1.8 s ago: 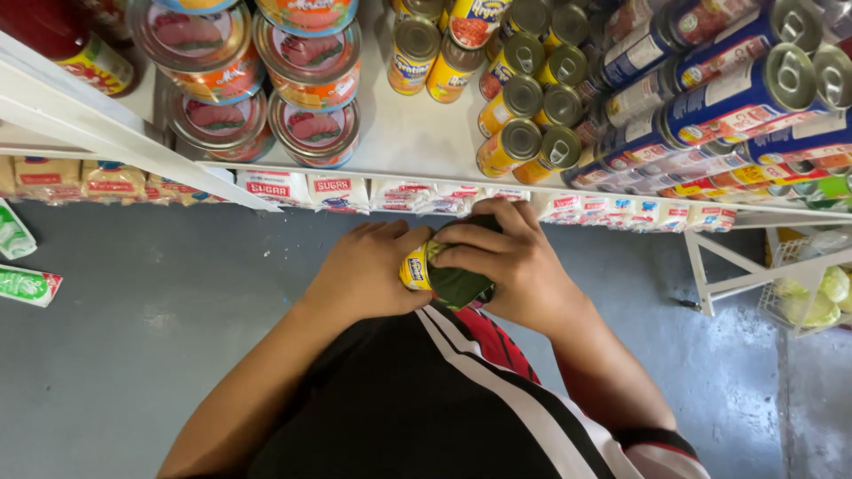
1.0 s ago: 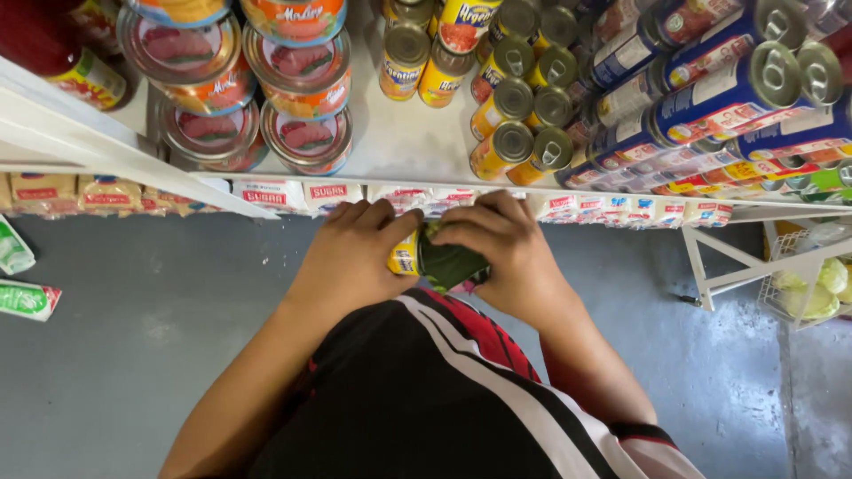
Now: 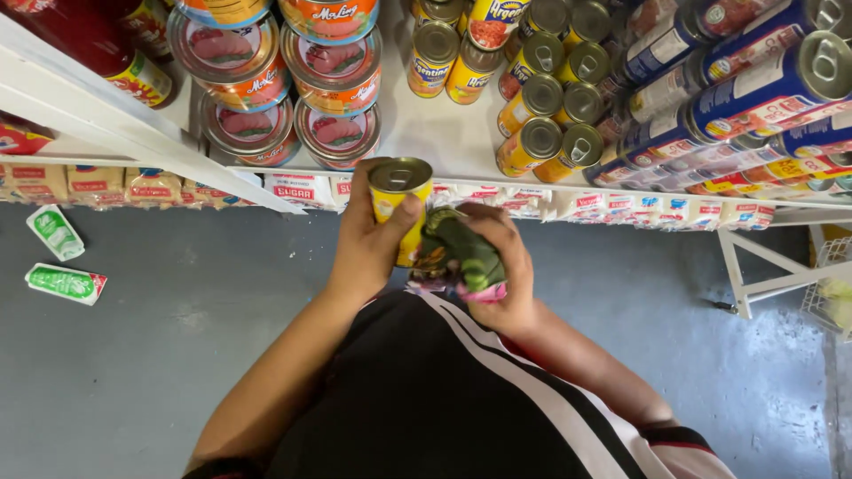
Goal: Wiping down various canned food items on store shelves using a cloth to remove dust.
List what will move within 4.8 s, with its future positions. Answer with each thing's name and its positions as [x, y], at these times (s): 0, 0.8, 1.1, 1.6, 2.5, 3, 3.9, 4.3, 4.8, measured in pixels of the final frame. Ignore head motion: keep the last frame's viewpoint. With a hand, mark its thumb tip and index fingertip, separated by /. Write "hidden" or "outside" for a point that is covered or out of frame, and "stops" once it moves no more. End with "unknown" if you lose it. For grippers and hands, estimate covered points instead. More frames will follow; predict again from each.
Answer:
yellow Argentina corned beef can: [398, 209] [394, 224] [388, 231] [367, 230] [393, 247] [405, 250] [380, 201] [390, 211] [401, 218]
green and pink patterned cloth: [461, 255] [443, 273] [435, 284] [426, 258] [451, 216] [466, 223] [438, 283] [444, 289] [453, 278]
left hand: [423, 203]/[406, 167] [359, 189]/[383, 169] [346, 193]/[397, 182] [325, 182]/[367, 181] [411, 234]/[382, 184] [413, 271]/[396, 184] [389, 206]/[352, 155] [397, 211]/[364, 164] [410, 216]/[369, 168]
right hand: [464, 279]/[481, 211] [442, 286]/[447, 229] [437, 303]/[440, 239] [424, 276]/[426, 218] [450, 234]/[456, 180] [464, 220]/[447, 199] [449, 274]/[443, 231] [458, 280]/[443, 243] [461, 281]/[452, 249]

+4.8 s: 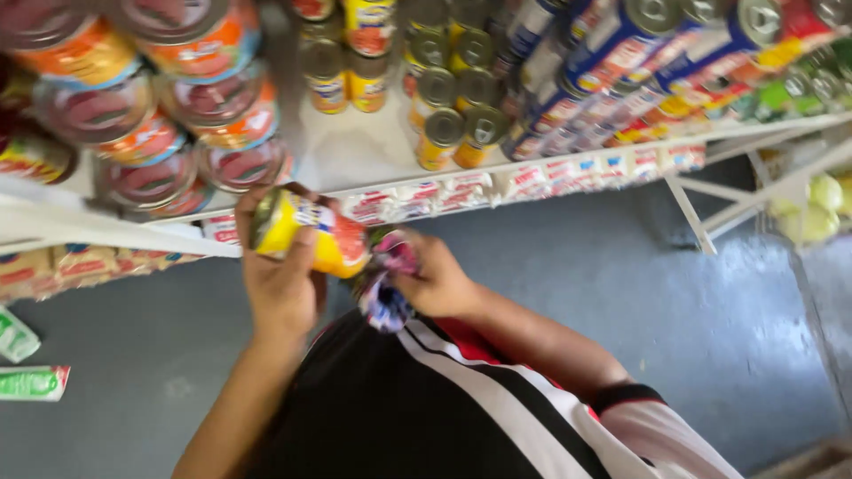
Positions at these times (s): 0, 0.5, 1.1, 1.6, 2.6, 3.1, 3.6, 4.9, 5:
yellow Argentina corned beef can: [311, 233] [394, 175] [512, 108] [510, 103] [509, 104] [501, 112] stops
green and pink patterned cloth: [386, 279] [450, 262] [493, 218] [489, 215] [484, 216] [479, 224] [383, 118] [341, 156] [343, 156]
yellow Argentina corned beef can: [369, 23] [369, 23] [369, 23] [369, 23] [369, 23] [369, 23] [367, 39] [355, 180] [354, 180]
left hand: [315, 229]/[267, 192] [429, 190]/[377, 128] [533, 131]/[522, 63] [529, 128]/[517, 59] [529, 136]/[515, 58] [463, 117]/[438, 60] [373, 57]/[342, 31] [380, 185]/[333, 142] [380, 184]/[335, 139]
right hand: [395, 280]/[378, 252] [447, 265]/[444, 208] [495, 209]/[530, 134] [489, 206]/[528, 129] [480, 209]/[524, 136] [471, 222]/[477, 168] [380, 108]/[397, 21] [349, 181]/[327, 121] [347, 186]/[327, 121]

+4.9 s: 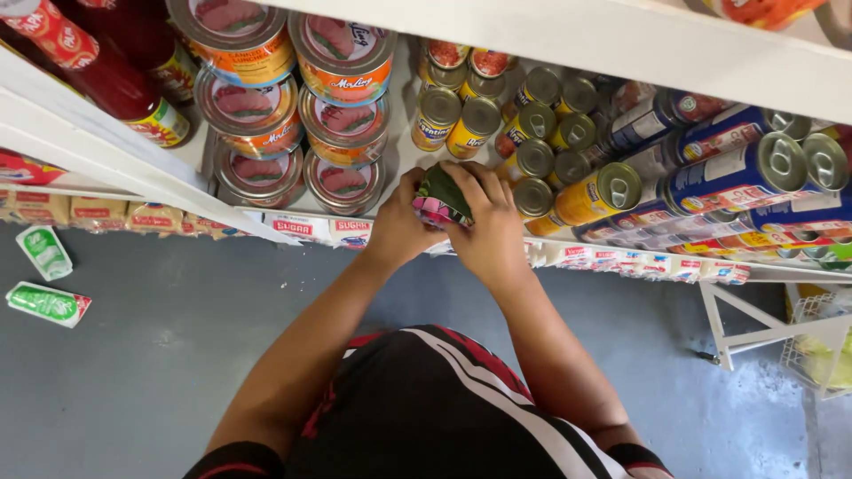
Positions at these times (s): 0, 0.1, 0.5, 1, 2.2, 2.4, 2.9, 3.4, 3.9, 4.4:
green and pink patterned cloth: [441, 197] [442, 197] [427, 194] [464, 189] [457, 176] [464, 188] [476, 189] [472, 178] [483, 197] [453, 169]
yellow Argentina corned beef can: [433, 213] [432, 212] [424, 212] [435, 200] [430, 201] [431, 201] [433, 202] [434, 199] stops
left hand: [454, 223]/[423, 173] [454, 223]/[425, 170] [453, 227]/[429, 191] [459, 227]/[436, 184] [451, 228]/[431, 180] [455, 228]/[435, 179] [456, 228]/[436, 185] [458, 226]/[436, 185] [461, 225]/[437, 180] [457, 221]/[439, 179]
right hand: [439, 221]/[442, 164] [435, 224]/[439, 163] [444, 197]/[419, 157] [480, 193]/[450, 166] [478, 183]/[449, 154] [477, 192]/[450, 165] [490, 190]/[464, 165] [485, 184]/[461, 157] [496, 191]/[461, 167] [486, 182]/[453, 155]

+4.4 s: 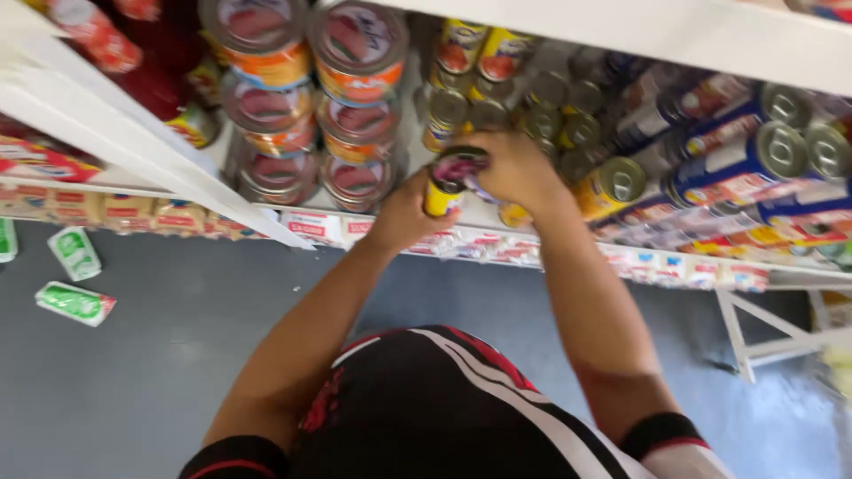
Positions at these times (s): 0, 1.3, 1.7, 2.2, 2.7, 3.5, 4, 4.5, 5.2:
green and pink patterned cloth: [461, 169] [441, 188] [441, 192] [463, 193] [441, 168] [464, 157] [440, 157] [439, 175] [447, 156]
right hand: [493, 181]/[461, 155] [461, 201]/[426, 169] [452, 208]/[420, 173] [479, 202]/[442, 168] [437, 190]/[439, 147] [439, 155]/[457, 159] [427, 159]/[446, 152] [426, 172]/[444, 167] [432, 161]/[451, 160]

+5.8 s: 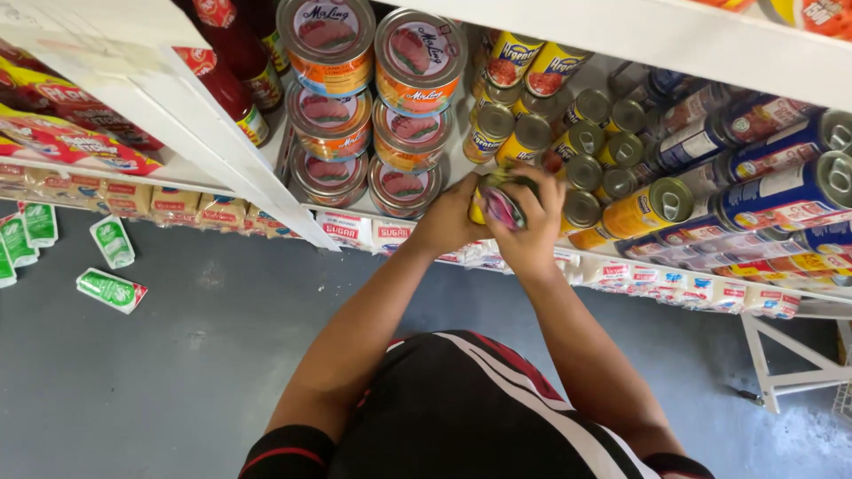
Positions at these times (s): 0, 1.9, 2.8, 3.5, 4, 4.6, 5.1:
green and pink patterned cloth: [503, 204] [478, 222] [476, 219] [494, 188] [499, 183] [492, 216] [469, 249]
yellow Argentina corned beef can: [482, 204] [492, 188] [489, 181] [479, 207] [474, 206] [486, 187] [484, 201]
left hand: [503, 236]/[486, 193] [490, 155]/[505, 175] [485, 146]/[498, 173] [489, 152]/[501, 173] [477, 156]/[495, 176] [486, 149]/[506, 170] [490, 169]/[499, 181]
right hand: [480, 203]/[497, 191] [485, 239]/[474, 193] [485, 235]/[482, 185] [495, 204]/[505, 164] [496, 203]/[506, 160] [495, 230]/[501, 186] [456, 254]/[469, 217]

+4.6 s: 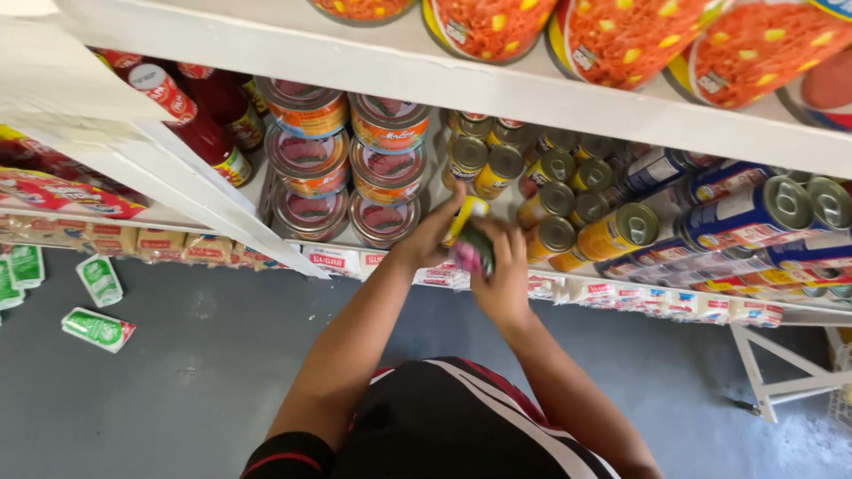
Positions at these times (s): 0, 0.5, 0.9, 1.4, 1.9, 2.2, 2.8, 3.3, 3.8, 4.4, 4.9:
green and pink patterned cloth: [471, 250] [450, 285] [451, 281] [466, 245] [462, 219] [449, 262] [482, 225] [473, 216] [465, 259] [465, 234] [481, 229]
left hand: [461, 184]/[483, 202] [467, 202]/[478, 211] [467, 195]/[478, 204] [471, 192]/[483, 200] [469, 233]/[471, 194] [463, 191]/[477, 200] [476, 188]/[488, 198] [466, 182]/[479, 199] [466, 186]/[478, 196] [459, 187]/[477, 200] [476, 196]/[484, 204]
right hand: [475, 263]/[477, 222] [438, 290]/[447, 254] [436, 290]/[448, 248] [459, 252]/[466, 222] [467, 237]/[471, 199] [456, 270]/[458, 225] [484, 241]/[488, 202] [476, 236]/[481, 193] [467, 261]/[468, 225] [466, 253]/[466, 215] [480, 239]/[486, 202]

